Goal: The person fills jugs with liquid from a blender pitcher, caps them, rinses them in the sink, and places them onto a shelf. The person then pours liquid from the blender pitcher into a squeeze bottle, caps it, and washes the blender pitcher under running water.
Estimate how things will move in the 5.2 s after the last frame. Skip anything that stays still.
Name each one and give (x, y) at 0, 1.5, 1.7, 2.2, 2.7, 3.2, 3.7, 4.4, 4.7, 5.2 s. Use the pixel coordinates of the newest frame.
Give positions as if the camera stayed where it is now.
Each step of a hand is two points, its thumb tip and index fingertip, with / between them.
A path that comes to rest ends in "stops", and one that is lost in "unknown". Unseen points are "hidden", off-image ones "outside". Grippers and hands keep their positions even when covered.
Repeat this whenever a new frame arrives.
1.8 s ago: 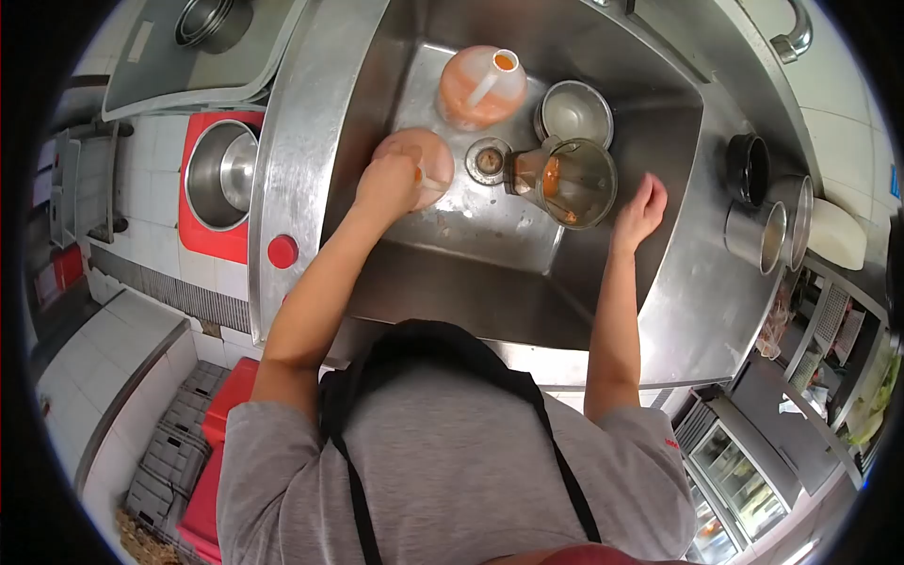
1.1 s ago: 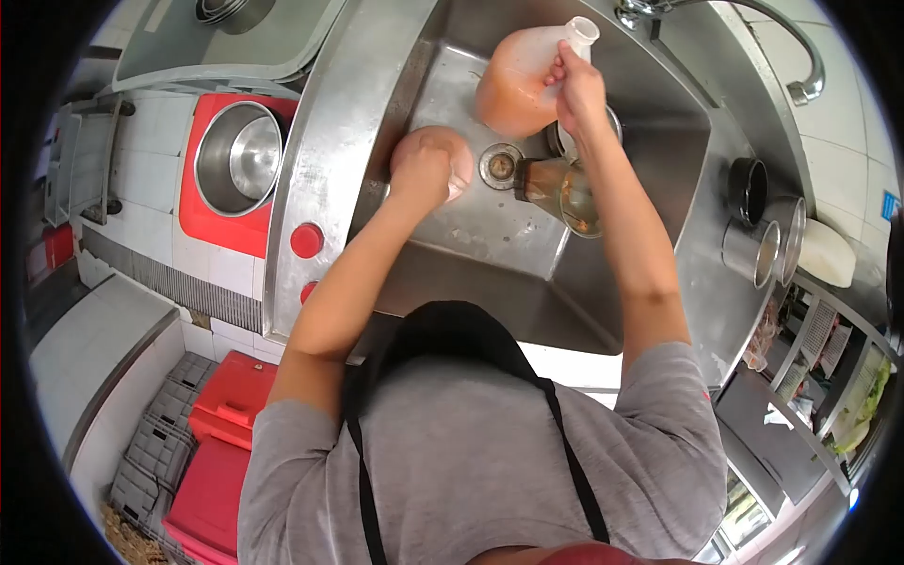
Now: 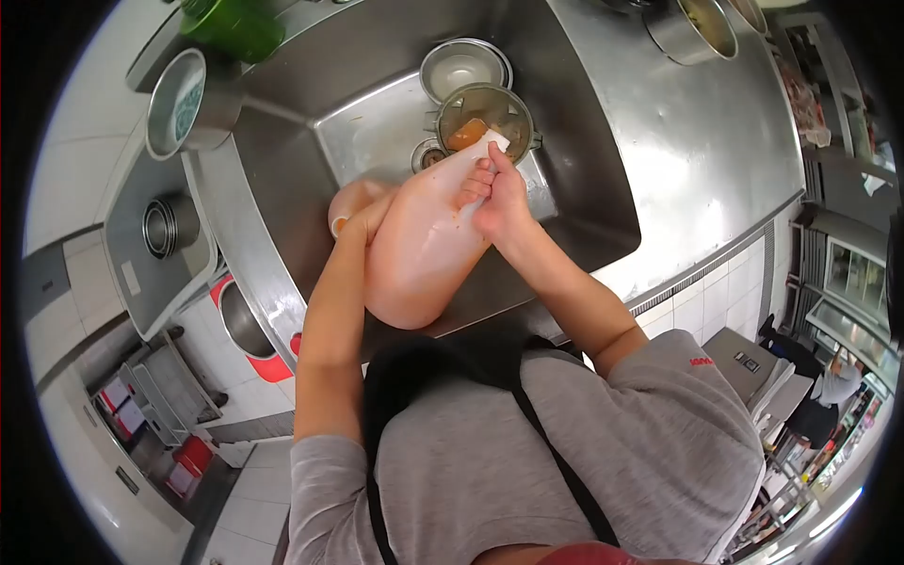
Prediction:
translucent plastic jug: (428, 237) (428, 222) (403, 192) (371, 129) stops
clear blender pitcher: (483, 123) (483, 123) (483, 123) (483, 123) (490, 132) (480, 152) (403, 143) (376, 118) (371, 114) (364, 114)
left hand: (413, 179)/(425, 197) (373, 185)/(404, 188) (322, 182)/(348, 164) (304, 216)/(310, 208) (307, 264)/(325, 255) (305, 306)/(321, 295) (299, 328)/(312, 316) (289, 308)/(306, 323) (291, 301)/(306, 319) (295, 295)/(309, 307)
right hand: (497, 139)/(489, 164) (404, 158)/(411, 203) (335, 170)/(355, 199) (346, 130)/(350, 133) (527, 116)/(544, 113) (504, 125)/(510, 145) (441, 127)/(467, 107) (399, 94)/(432, 63) (393, 90)/(425, 55) (385, 90)/(420, 49)

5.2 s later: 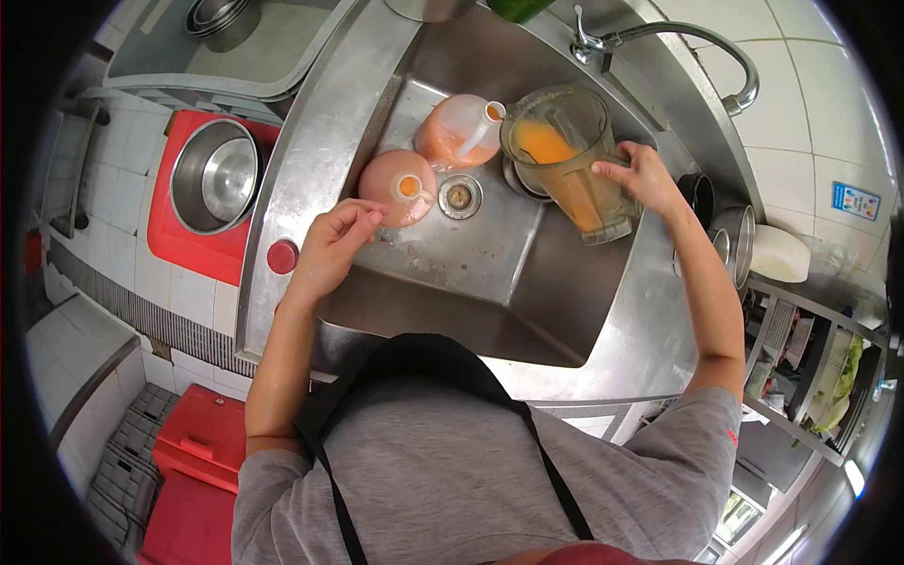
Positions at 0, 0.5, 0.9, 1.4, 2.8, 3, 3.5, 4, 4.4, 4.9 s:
left hand: (373, 212)/(369, 235) (362, 214)/(375, 212) (361, 214)/(373, 211) (362, 214)/(354, 241) stops
right hand: (595, 165)/(618, 161) (591, 158)/(617, 156) (593, 155)/(620, 154) (594, 155)/(620, 152) (594, 151)/(622, 151) (595, 150)/(623, 152) (593, 148)/(621, 150) (594, 150)/(619, 142) (594, 149)/(619, 148) (593, 148)/(615, 138)

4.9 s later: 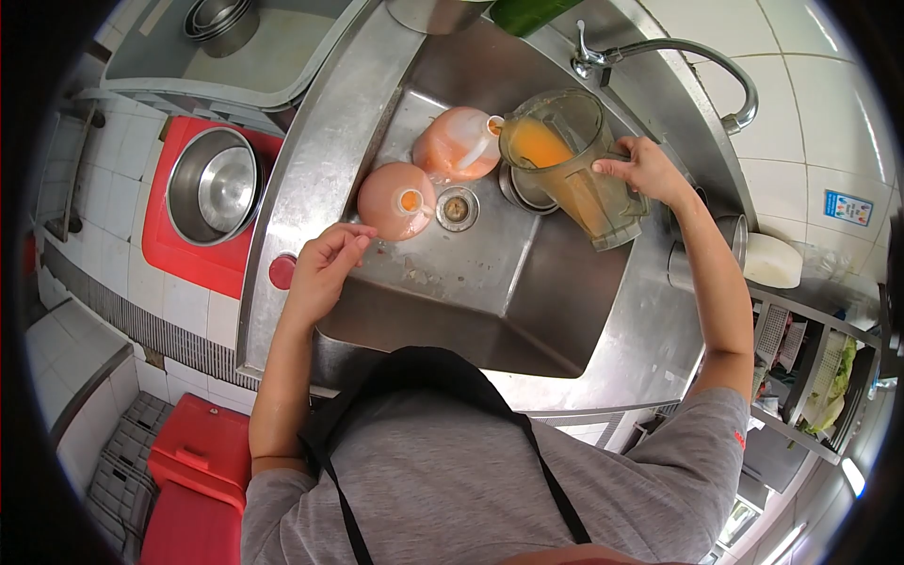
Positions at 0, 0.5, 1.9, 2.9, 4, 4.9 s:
left hand: (363, 237)/(356, 261) (364, 236)/(355, 261) (359, 235)/(372, 232) (360, 235)/(372, 233) (365, 234)/(360, 257) (534, 116)/(550, 112)

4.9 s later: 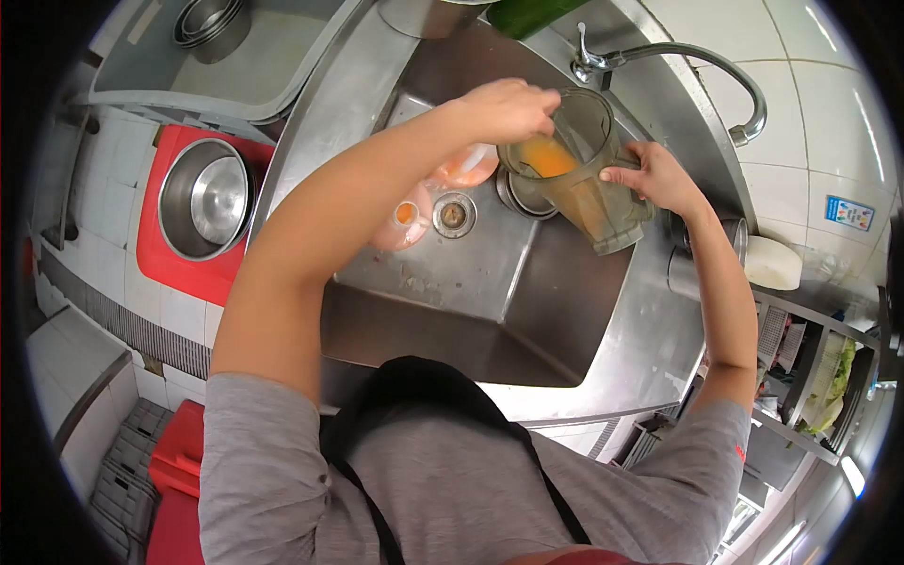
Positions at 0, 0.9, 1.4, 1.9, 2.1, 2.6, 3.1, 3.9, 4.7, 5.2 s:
left hand: (534, 126)/(551, 122) (568, 141)/(567, 137) (482, 96)/(483, 95) (456, 105)/(455, 106) (447, 110)/(450, 110) (483, 120)/(491, 117) (477, 125)/(494, 121) stops
right hand: (603, 172)/(623, 165) (621, 187)/(636, 178) (609, 181)/(628, 174) (603, 175)/(622, 166) (602, 174)/(622, 166) (599, 173)/(620, 165) (599, 170)/(618, 162) stops

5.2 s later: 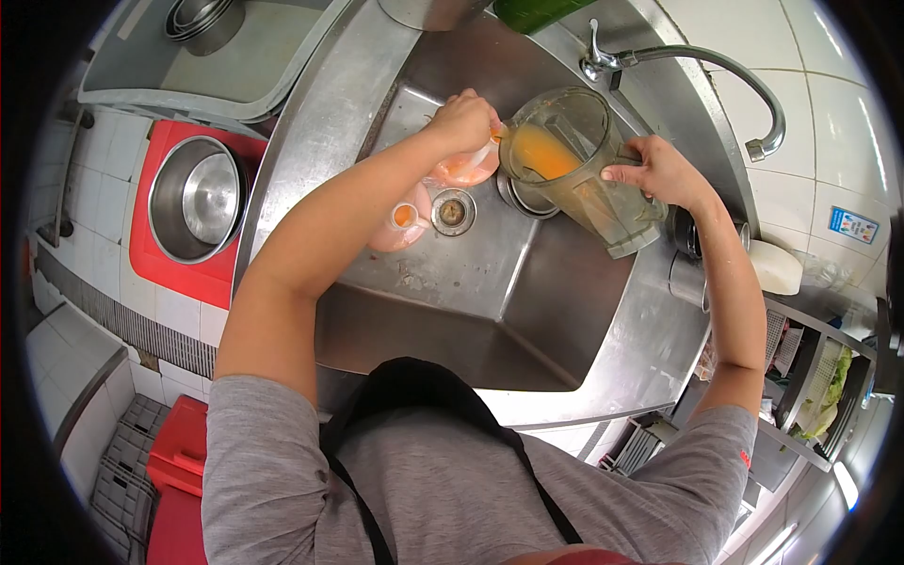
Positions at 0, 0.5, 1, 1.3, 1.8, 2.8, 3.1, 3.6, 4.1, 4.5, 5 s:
clear blender pitcher: (581, 168) (581, 170) (580, 171) (578, 183) (656, 336) (701, 368) (715, 404) stops
red screw cap: hidden hidden hidden hidden hidden (286, 369) (432, 309) (405, 218) stops
left hand: (474, 127)/(496, 122) (470, 131)/(493, 122) (477, 124)/(492, 121) (474, 125)/(486, 123) (446, 187)/(473, 175) (295, 377)/(279, 344) (426, 313)/(438, 277) (391, 271)/(379, 226) (349, 331)/(340, 303) (292, 351)/(275, 332) (279, 353)/(259, 334)
right hand: (606, 174)/(625, 167) (605, 173)/(626, 168) (605, 174)/(624, 169) (602, 210)/(613, 198) (649, 330)/(657, 315) (713, 393)/(712, 407) (543, 294)/(547, 279) (414, 221)/(402, 202) (407, 226)/(417, 220) (403, 224)/(410, 210) (394, 226)/(397, 202)

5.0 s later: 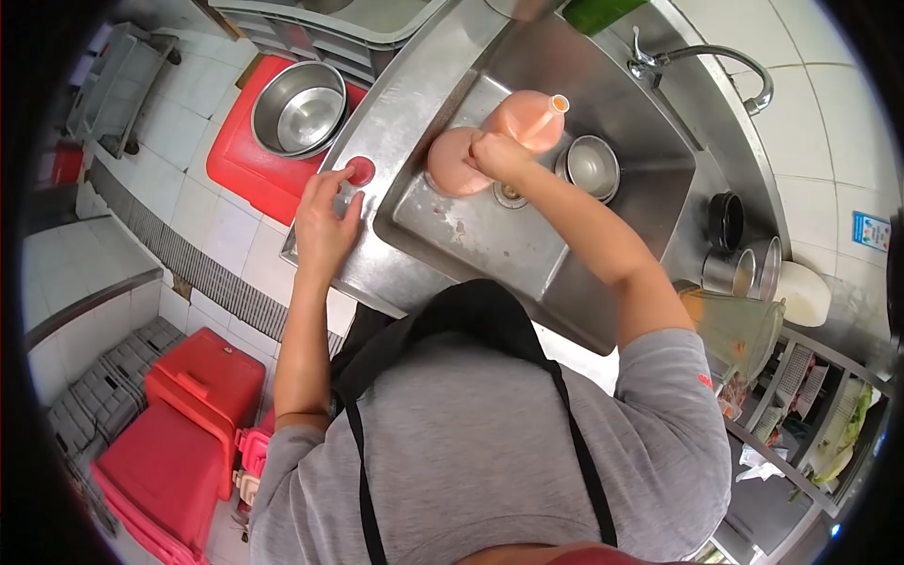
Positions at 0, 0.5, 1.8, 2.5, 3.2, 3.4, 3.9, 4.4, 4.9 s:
red screw cap: (359, 171) (359, 171) (360, 167) (565, 103) stops
left hand: (358, 193)/(351, 168) (349, 199)/(341, 175) (368, 189)/(371, 150) (534, 135)/(554, 90) (438, 168)/(441, 128) (439, 174)/(442, 134) (433, 175)/(435, 134) (434, 177)/(436, 135) (450, 189)/(460, 147)
right hand: (469, 156)/(474, 139) (474, 155)/(483, 141) (458, 149)/(474, 134) (569, 100)/(564, 84) (564, 106)/(563, 95) (570, 105)/(550, 97) (552, 105)/(553, 91) (588, 79)/(607, 63) (589, 69)/(594, 53)

